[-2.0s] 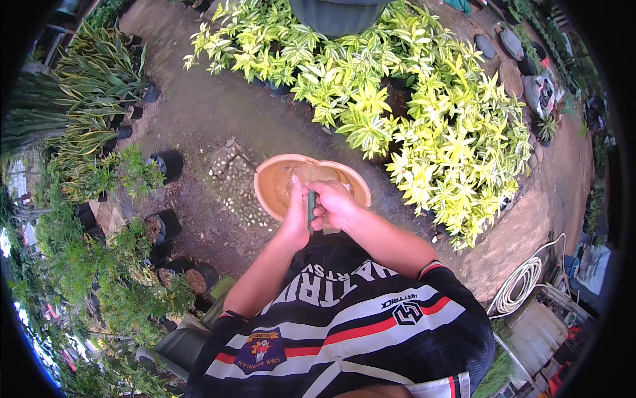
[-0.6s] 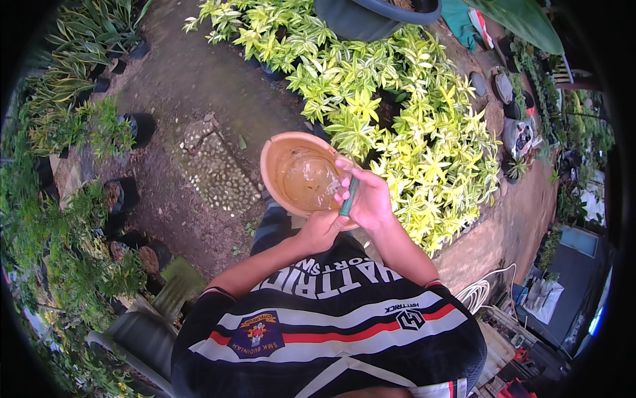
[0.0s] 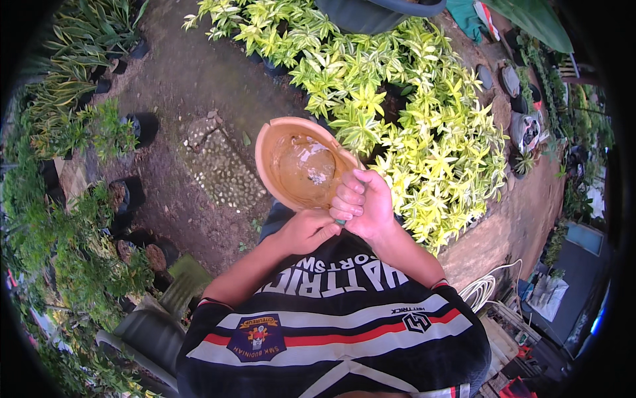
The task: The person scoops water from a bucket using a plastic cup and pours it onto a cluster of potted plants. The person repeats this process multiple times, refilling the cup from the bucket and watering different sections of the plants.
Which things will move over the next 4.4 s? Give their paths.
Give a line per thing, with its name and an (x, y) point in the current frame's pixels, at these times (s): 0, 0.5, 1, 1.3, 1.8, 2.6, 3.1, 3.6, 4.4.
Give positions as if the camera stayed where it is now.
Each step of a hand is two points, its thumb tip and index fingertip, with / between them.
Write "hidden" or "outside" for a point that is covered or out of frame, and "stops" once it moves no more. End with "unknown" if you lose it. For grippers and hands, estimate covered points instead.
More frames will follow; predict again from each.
orange plastic bucket with green handle grip: (305, 166) (307, 179) (319, 184) (322, 185) (325, 188) (334, 193) (340, 196) (354, 192) (389, 207)
clear plastic cup: hidden hidden hidden hidden hidden (339, 176) (334, 183) (330, 159) (266, 150)
left hand: (334, 220)/(331, 224) (326, 207)/(328, 198) (329, 203)/(339, 193) (326, 185)/(330, 176) (325, 171)/(330, 175) (328, 167)/(329, 167) (329, 170)/(326, 166) (327, 158)/(326, 144) (253, 136)/(263, 135)
right hand: (359, 169)/(365, 190) (372, 169)/(372, 198) (389, 175)/(388, 204) stops

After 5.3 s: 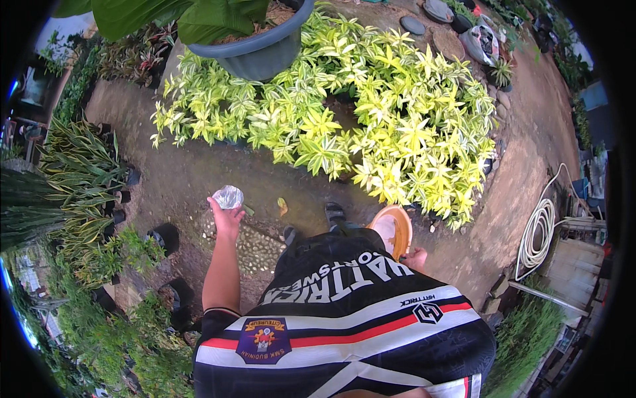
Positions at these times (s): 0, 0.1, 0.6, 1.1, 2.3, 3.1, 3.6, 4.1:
clear plastic cup: (229, 198) (231, 193) (249, 170) (268, 156) (272, 132) (273, 131) (277, 132) (281, 129)
left hand: (207, 198)/(226, 193) (210, 194)/(228, 189) (229, 168)/(246, 167) (249, 152)/(266, 153) (259, 122)/(266, 131) (261, 120)/(267, 130) (267, 118)/(271, 130) (270, 115)/(279, 128)
right hand: (416, 248)/(410, 249) (416, 248)/(409, 251) (413, 246)/(409, 248) (412, 246)/(410, 250) (412, 257)/(409, 259) (411, 251)/(409, 253) (407, 256)/(406, 258) (407, 260)/(406, 261)

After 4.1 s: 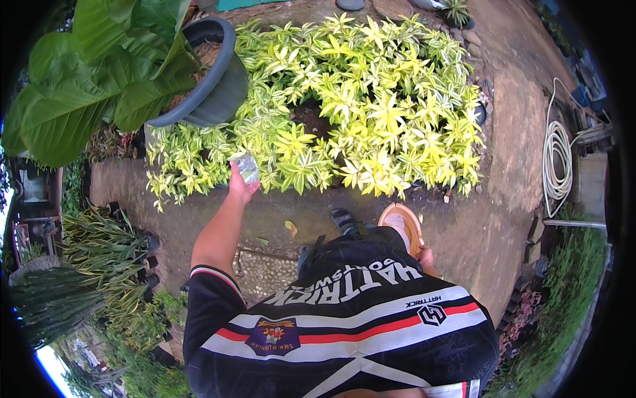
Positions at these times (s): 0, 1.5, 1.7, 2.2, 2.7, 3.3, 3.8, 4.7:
left hand: (231, 161)/(246, 167) (235, 150)/(248, 156) (235, 149)/(248, 155) (234, 146)/(248, 155) (232, 148)/(243, 158) stops

